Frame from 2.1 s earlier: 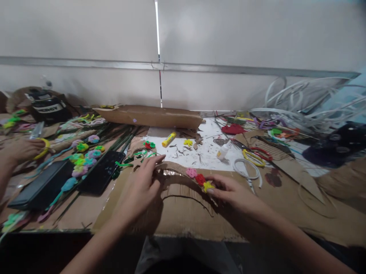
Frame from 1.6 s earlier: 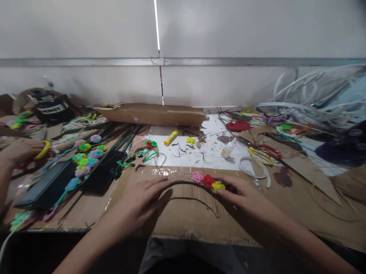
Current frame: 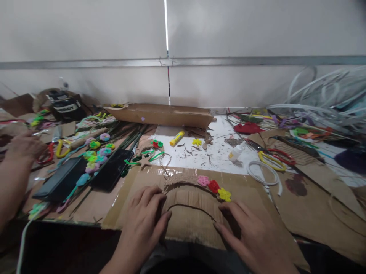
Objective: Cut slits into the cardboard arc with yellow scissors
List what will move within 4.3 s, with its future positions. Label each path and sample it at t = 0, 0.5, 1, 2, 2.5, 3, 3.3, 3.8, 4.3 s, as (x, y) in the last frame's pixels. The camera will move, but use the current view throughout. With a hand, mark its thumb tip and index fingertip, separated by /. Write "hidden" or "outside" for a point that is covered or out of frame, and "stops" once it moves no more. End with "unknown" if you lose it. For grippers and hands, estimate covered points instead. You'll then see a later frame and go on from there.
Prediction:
plain corrugated cardboard arc: (190, 199) (196, 133) (192, 133) (195, 134) (186, 126) (195, 124) (196, 124) (192, 124) (182, 141)
left hand: (165, 210)/(167, 202) (163, 139)/(160, 139) (168, 138)/(169, 142) (184, 137)/(187, 141) (193, 149)/(190, 151) (189, 154)/(187, 158) (188, 154)/(187, 158) (181, 138)/(183, 142) (176, 119)/(178, 125)
right hand: (220, 221)/(220, 215) (215, 151)/(218, 150) (211, 153)/(214, 152) (202, 156)/(206, 154) (193, 141)/(195, 146) (200, 138)/(199, 140) (201, 138)/(201, 139) (194, 146)/(199, 146) (184, 163)/(187, 161)

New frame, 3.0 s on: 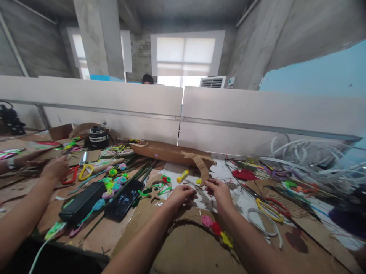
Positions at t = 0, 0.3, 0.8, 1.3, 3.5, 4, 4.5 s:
plain corrugated cardboard arc: (201, 165) (202, 166) (200, 166) (192, 178) (211, 174) (213, 179) (212, 182)
scissors with yellow and red handles: (268, 205) (268, 205) (268, 205) (268, 205) (246, 179) (227, 190) (225, 188)
left hand: (197, 191)/(196, 195) (196, 191)/(195, 195) (191, 176)/(192, 180) (189, 160)/(189, 165) (213, 176)/(209, 177) (216, 178)/(211, 182) (215, 180)/(211, 184)
right hand: (205, 178)/(205, 180) (207, 178)/(206, 179) (202, 185)/(205, 185) (193, 198)/(195, 198) (247, 181)/(232, 179) (223, 192)/(217, 195) (224, 192)/(213, 194)

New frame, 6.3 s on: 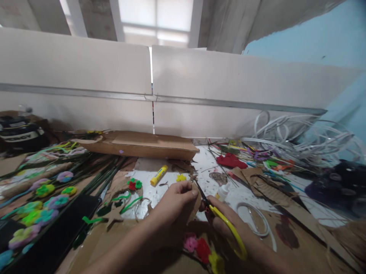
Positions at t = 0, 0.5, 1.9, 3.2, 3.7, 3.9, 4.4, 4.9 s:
plain corrugated cardboard arc: (196, 201) (197, 202) (198, 204) (151, 196) (151, 193) (155, 188) (177, 166) (159, 164)
scissors with yellow and red handles: (213, 209) (213, 211) (214, 211) (215, 194) (210, 199) (215, 195) (224, 189) (207, 205)
left hand: (201, 194)/(196, 198) (201, 196)/(197, 197) (203, 201)/(199, 204) (196, 209)/(192, 219) (192, 217)/(187, 227) (199, 209)/(195, 210) (200, 198)/(198, 189) (184, 181)/(180, 179)
right hand: (212, 218)/(201, 215) (211, 221)/(198, 215) (206, 215)/(201, 217) (198, 201)/(204, 189) (196, 209)/(200, 197) (197, 201)/(204, 192) (205, 190)/(212, 182) (195, 215)/(196, 208)

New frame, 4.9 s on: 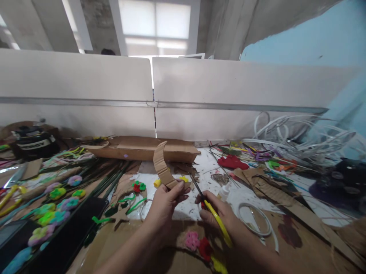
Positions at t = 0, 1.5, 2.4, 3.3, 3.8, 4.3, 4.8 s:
plain corrugated cardboard arc: (161, 167) (176, 166) (174, 168) (174, 167) (178, 169) (177, 169) (175, 167)
scissors with yellow and red handles: (207, 204) (208, 214) (208, 215) (207, 215) (208, 216) (209, 216) (209, 211)
left hand: (185, 181)/(181, 180) (186, 193)/(182, 187) (186, 194)/(183, 188) (186, 195)/(183, 189) (189, 199)/(185, 191) (189, 199)/(186, 190) (186, 195)/(182, 186)
right hand: (196, 213)/(197, 207) (202, 220)/(199, 225) (202, 223)/(201, 226) (199, 218)/(206, 229) (201, 224)/(207, 229) (198, 224)/(208, 228) (204, 217)/(202, 221)

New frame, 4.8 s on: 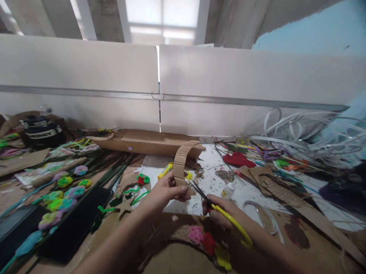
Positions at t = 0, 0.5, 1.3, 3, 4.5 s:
plain corrugated cardboard arc: (180, 161) (184, 163) (195, 174) (191, 165) (180, 157)
scissors with yellow and red handles: (214, 207) (213, 211) (215, 197) hidden (211, 205)
left hand: (192, 190)/(187, 180) (195, 193)/(191, 181) (202, 207)/(204, 191) (198, 185)/(195, 189) (191, 189)/(185, 177)
right hand: (210, 213)/(207, 216) (204, 220)/(207, 222) (201, 208)/(202, 196) unknown

